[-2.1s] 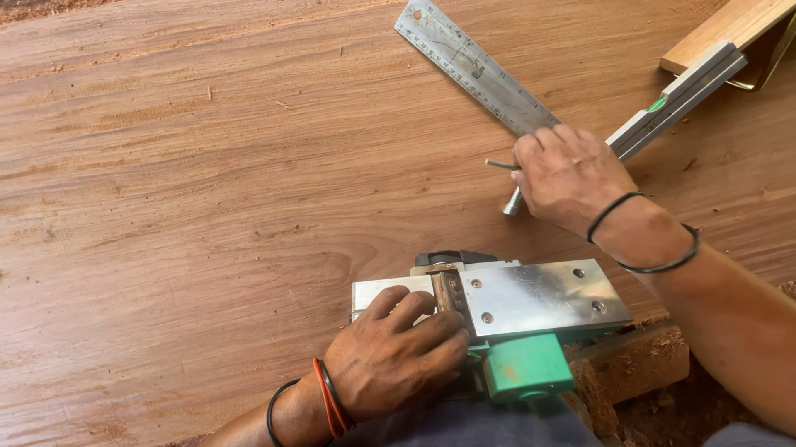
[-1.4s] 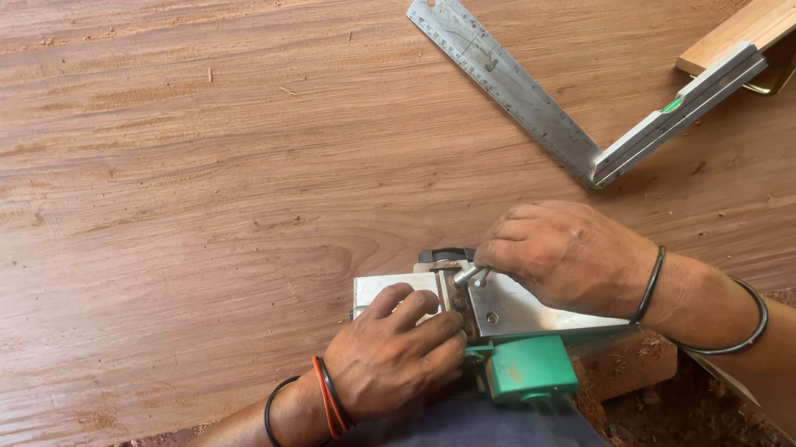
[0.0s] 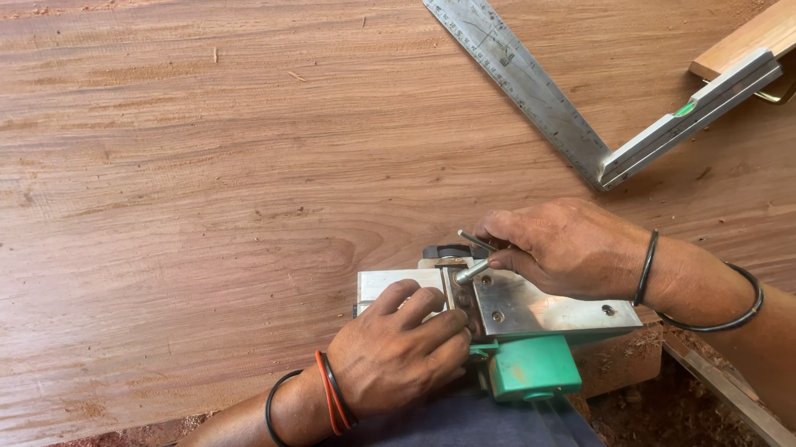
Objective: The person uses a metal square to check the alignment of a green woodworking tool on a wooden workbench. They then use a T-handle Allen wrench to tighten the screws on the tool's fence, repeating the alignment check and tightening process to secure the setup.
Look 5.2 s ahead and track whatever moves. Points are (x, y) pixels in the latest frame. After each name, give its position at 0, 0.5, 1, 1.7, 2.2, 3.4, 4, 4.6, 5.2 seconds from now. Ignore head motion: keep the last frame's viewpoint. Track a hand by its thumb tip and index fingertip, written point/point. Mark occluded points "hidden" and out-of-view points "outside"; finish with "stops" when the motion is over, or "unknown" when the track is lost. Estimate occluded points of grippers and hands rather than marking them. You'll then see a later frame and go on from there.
T-handle metal socket wrench: (481, 266) (481, 267) (484, 266) (484, 266) (490, 243) (499, 311) (497, 314) (501, 311) (501, 309)
right hand: (486, 269)/(484, 243) (481, 265)/(481, 237) (477, 253)/(482, 235) (482, 252)/(490, 227) (487, 227)/(494, 226) (517, 324)/(508, 300) (500, 313)/(496, 287) (493, 296)/(493, 272) (493, 287)/(506, 261)

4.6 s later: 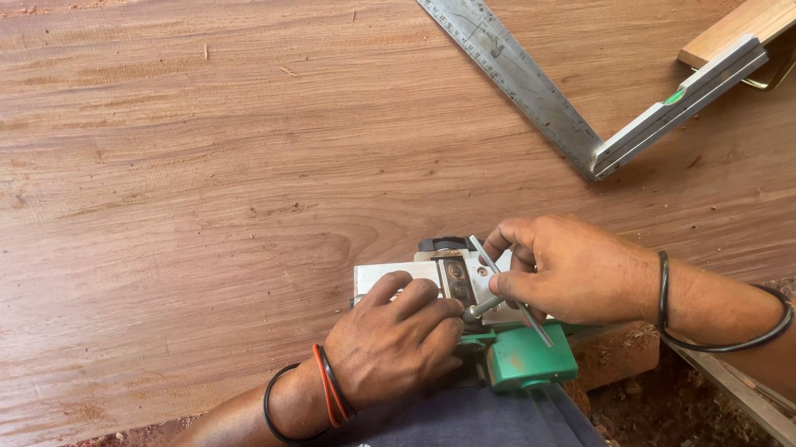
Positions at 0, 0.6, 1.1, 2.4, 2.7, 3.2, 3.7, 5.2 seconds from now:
T-handle metal socket wrench: (494, 300) (495, 299) (485, 268) (472, 260) (472, 261) (473, 261) (474, 254) (474, 254)
right hand: (486, 285)/(486, 263) (487, 278)/(499, 252) (498, 264)/(487, 236) (511, 253)/(488, 248) (489, 271)/(487, 250) (475, 256)/(483, 238) (467, 240)/(482, 239) (486, 252)/(482, 238)

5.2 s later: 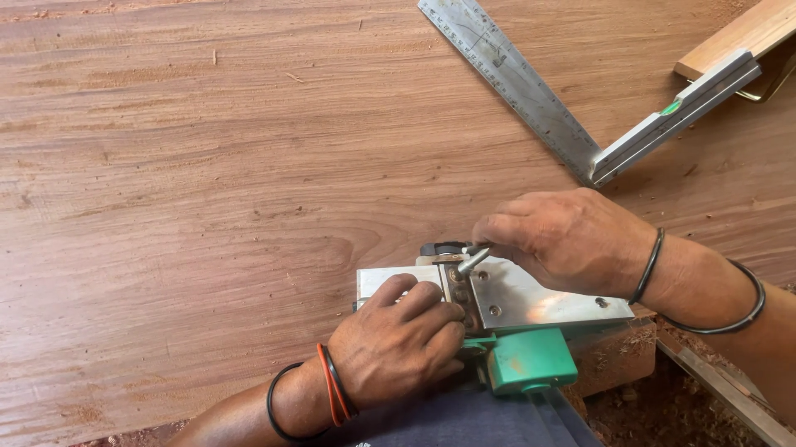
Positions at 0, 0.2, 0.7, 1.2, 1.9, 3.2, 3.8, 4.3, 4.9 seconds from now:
T-handle metal socket wrench: (478, 256) (476, 258) (475, 260) (472, 263) (475, 260) (490, 305) (493, 303) (495, 304) (512, 217)
right hand: (490, 254)/(486, 240) (492, 252)/(485, 241) (485, 259)/(484, 245) (505, 264)/(484, 256) (490, 264)/(488, 244) (521, 312)/(499, 288) (502, 303)/(498, 284) (502, 295)/(493, 275) (525, 209)/(522, 198)

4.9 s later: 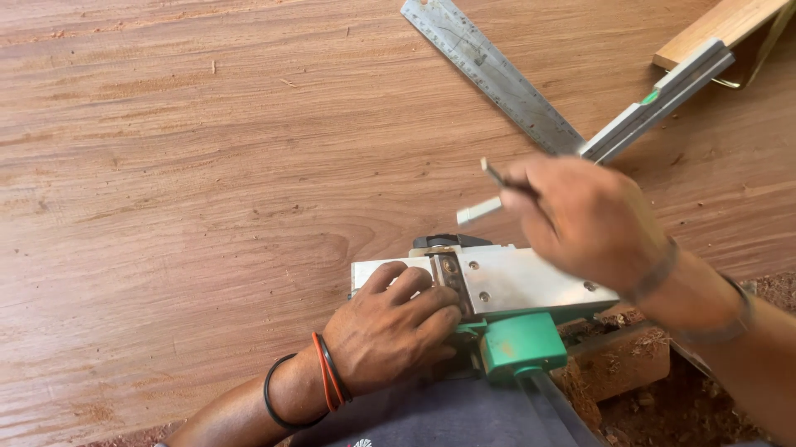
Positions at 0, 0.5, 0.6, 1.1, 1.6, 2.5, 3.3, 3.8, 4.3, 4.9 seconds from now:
T-handle metal socket wrench: (495, 202) (465, 178) stops
metal try square with spirit level: (511, 96) (511, 96) (492, 96) (491, 218) (457, 237) (448, 237) (447, 238) (444, 240) stops
green electric hand planer: (489, 303) (485, 312) (482, 317) (472, 306) (473, 300) stops
left hand: (448, 360)/(456, 317) (448, 351)/(456, 321) (445, 354)/(461, 315) (434, 339)/(430, 305) (440, 331)/(435, 293) stops
right hand: (510, 197)/(507, 187) (510, 119)/(538, 74) (505, 121)/(526, 81) (540, 207)/(516, 175) (512, 229)/(488, 193) (500, 232)/(476, 195) stops

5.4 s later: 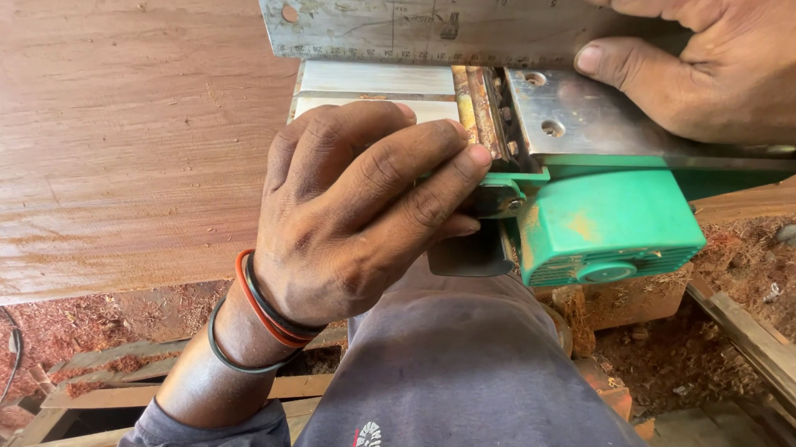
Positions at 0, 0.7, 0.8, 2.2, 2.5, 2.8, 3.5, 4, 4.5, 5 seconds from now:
right hand: (581, 58)/(547, 31) (581, 56)/(555, 43) (581, 58)/(561, 41) (575, 59)/(555, 46) (574, 59)/(564, 41) (580, 58)/(563, 36) (579, 55)/(557, 32) (577, 59)/(558, 21) (580, 53)/(557, 2) (574, 52)/outside

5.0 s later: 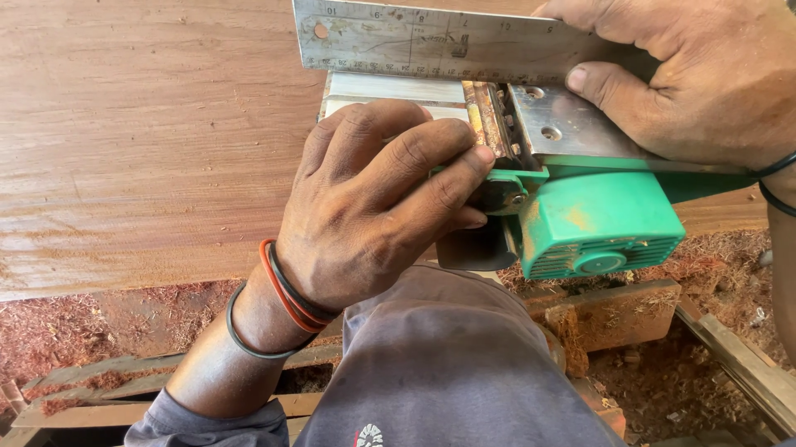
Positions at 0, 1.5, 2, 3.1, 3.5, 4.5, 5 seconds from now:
right hand: (573, 71)/(539, 22) (572, 70)/(522, 17) (571, 71)/(536, 18) (573, 78)/(544, 19) (571, 72)/(527, 25) (572, 86)/(544, 24) (573, 85)/(544, 21)

